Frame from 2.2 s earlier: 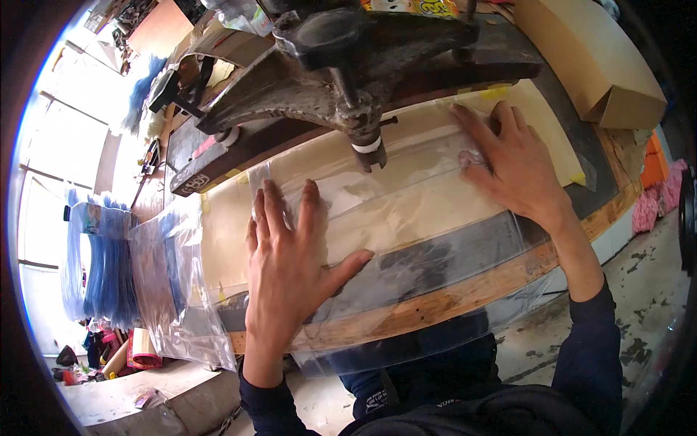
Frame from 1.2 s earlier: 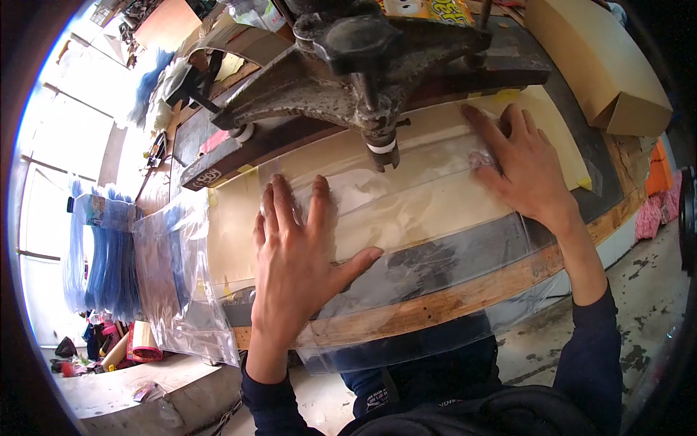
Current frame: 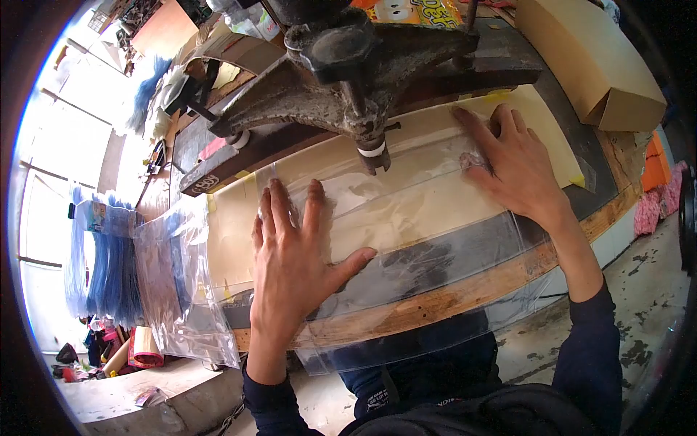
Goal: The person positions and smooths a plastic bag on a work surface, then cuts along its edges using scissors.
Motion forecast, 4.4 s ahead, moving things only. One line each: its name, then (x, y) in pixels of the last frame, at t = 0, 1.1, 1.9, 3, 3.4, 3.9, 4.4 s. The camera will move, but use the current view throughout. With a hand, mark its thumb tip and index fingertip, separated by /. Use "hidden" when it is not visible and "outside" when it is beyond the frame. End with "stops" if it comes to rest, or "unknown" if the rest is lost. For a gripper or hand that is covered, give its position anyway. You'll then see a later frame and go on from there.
clear plastic bag: (413, 237) (400, 235) (398, 235) (398, 235) (398, 233) (395, 243) (396, 236)
right hand: (473, 167)/(465, 112) (469, 164)/(461, 109) (472, 158)/(478, 120) (473, 160)/(466, 119) (473, 159)/(468, 117) unknown

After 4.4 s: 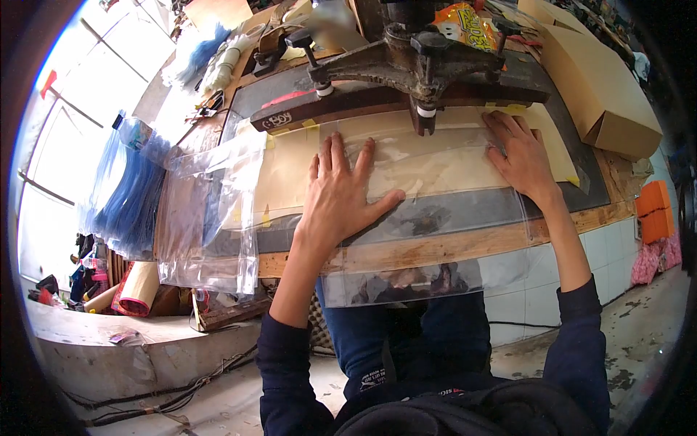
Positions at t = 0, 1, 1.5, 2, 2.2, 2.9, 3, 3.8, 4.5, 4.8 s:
left hand: (400, 194)/(364, 139) (396, 194)/(365, 138) (396, 194)/(366, 139) (397, 193)/(366, 138) (397, 194)/(365, 139) (386, 201)/(361, 150) (385, 212)/(362, 160) (360, 218)/(343, 183) (353, 213)/(337, 188) (350, 198)/(327, 151)
right hand: (493, 149)/(490, 117) (492, 149)/(490, 120) (492, 149)/(490, 119) (494, 149)/(491, 118) (494, 149)/(492, 118) (492, 148)/(489, 119) (492, 160)/(494, 128) (490, 192)/(507, 161) (491, 191)/(507, 161) (492, 163)/(510, 125)

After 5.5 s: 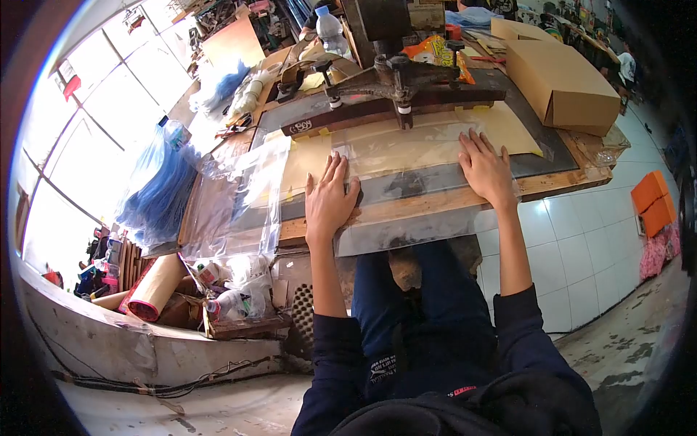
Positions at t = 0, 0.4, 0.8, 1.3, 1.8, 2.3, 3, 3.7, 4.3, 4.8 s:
clear plastic bag: (411, 171) (410, 172) (410, 171) (409, 172) (410, 171) (410, 172) (416, 174) (418, 183) (407, 186) (411, 182)
left hand: (354, 179)/(341, 158) (353, 178)/(342, 158) (352, 178)/(342, 159) (351, 178)/(341, 159) (351, 178)/(342, 160) (353, 180)/(343, 158) (369, 189)/(353, 159) (376, 208)/(354, 173) (358, 169)/(349, 147) (384, 154)/(379, 147)
right hand: (463, 154)/(465, 136) (463, 153)/(465, 136) (462, 153)/(465, 136) (463, 154)/(465, 137) (463, 154)/(465, 136) (463, 156)/(465, 136) (464, 159)/(466, 135) (471, 174)/(471, 146) (464, 135)/(463, 126) (455, 129)/(453, 131)

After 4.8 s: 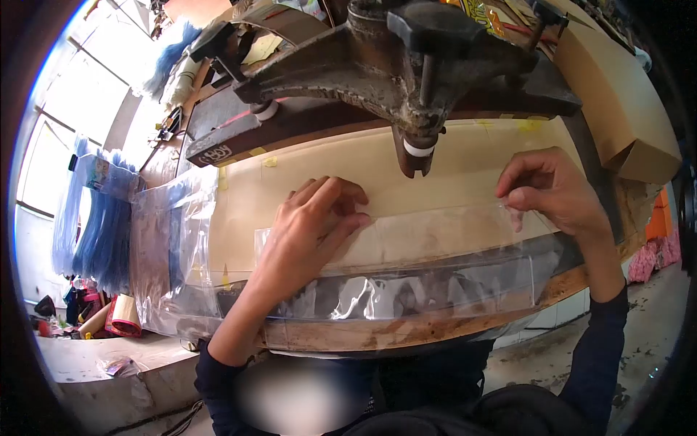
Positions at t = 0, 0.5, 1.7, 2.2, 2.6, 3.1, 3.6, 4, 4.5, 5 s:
clear plastic bag: (408, 286) (409, 284) (414, 282) (421, 271) (404, 314) (394, 315) (398, 299) (393, 301) (394, 314) (412, 266)
left hand: (365, 223)/(356, 207) (359, 226)/(351, 226) (290, 224)/(295, 214) (280, 297)/(273, 266) (297, 307)/(294, 302) (271, 267)/(263, 260) (309, 356)/(289, 336) (376, 380)/(370, 359) (308, 409)/(306, 388) (188, 357)/(162, 339)
right hand: (504, 203)/(498, 198) (513, 196)/(504, 194) (508, 183)/(512, 185) (506, 185)/(513, 186) (532, 290)/(531, 246) (527, 271)/(512, 277) (533, 229)/(516, 243) (540, 218)/(524, 226) (567, 216)/(555, 218) (568, 224)/(552, 225)

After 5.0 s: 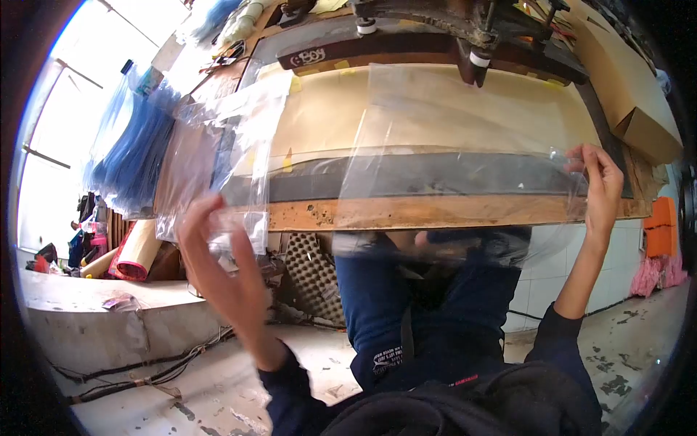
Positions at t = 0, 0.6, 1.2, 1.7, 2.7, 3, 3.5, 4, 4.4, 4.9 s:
clear plastic bag: (463, 174) (456, 181) (465, 195) (489, 209) (456, 197) (448, 179) (407, 174) (386, 184) (395, 181) (404, 189)
black-handled scissors: hidden hidden (218, 36) (218, 36) (168, 41) (148, 52) (322, 166) (528, 146) (563, 168) (583, 180)
left hand: (233, 225)/(208, 201) (218, 84)/(215, 84) (210, 60)/(207, 53) (219, 55)/(219, 44) (172, 32)/(167, 47) (145, 49)/(158, 50) (360, 240)/(380, 195) (499, 246)/(509, 217) (493, 220)/(508, 161) (488, 275)/(501, 278)
right hand: (585, 145)/(573, 151) (565, 143)/(557, 155) (568, 146)/(562, 160) (578, 156)/(575, 175) (562, 142)/(560, 157) (561, 144)/(551, 156) (531, 189)/(513, 187) (512, 206)/(514, 147) (580, 203)/(578, 174) (549, 239)/(555, 204)

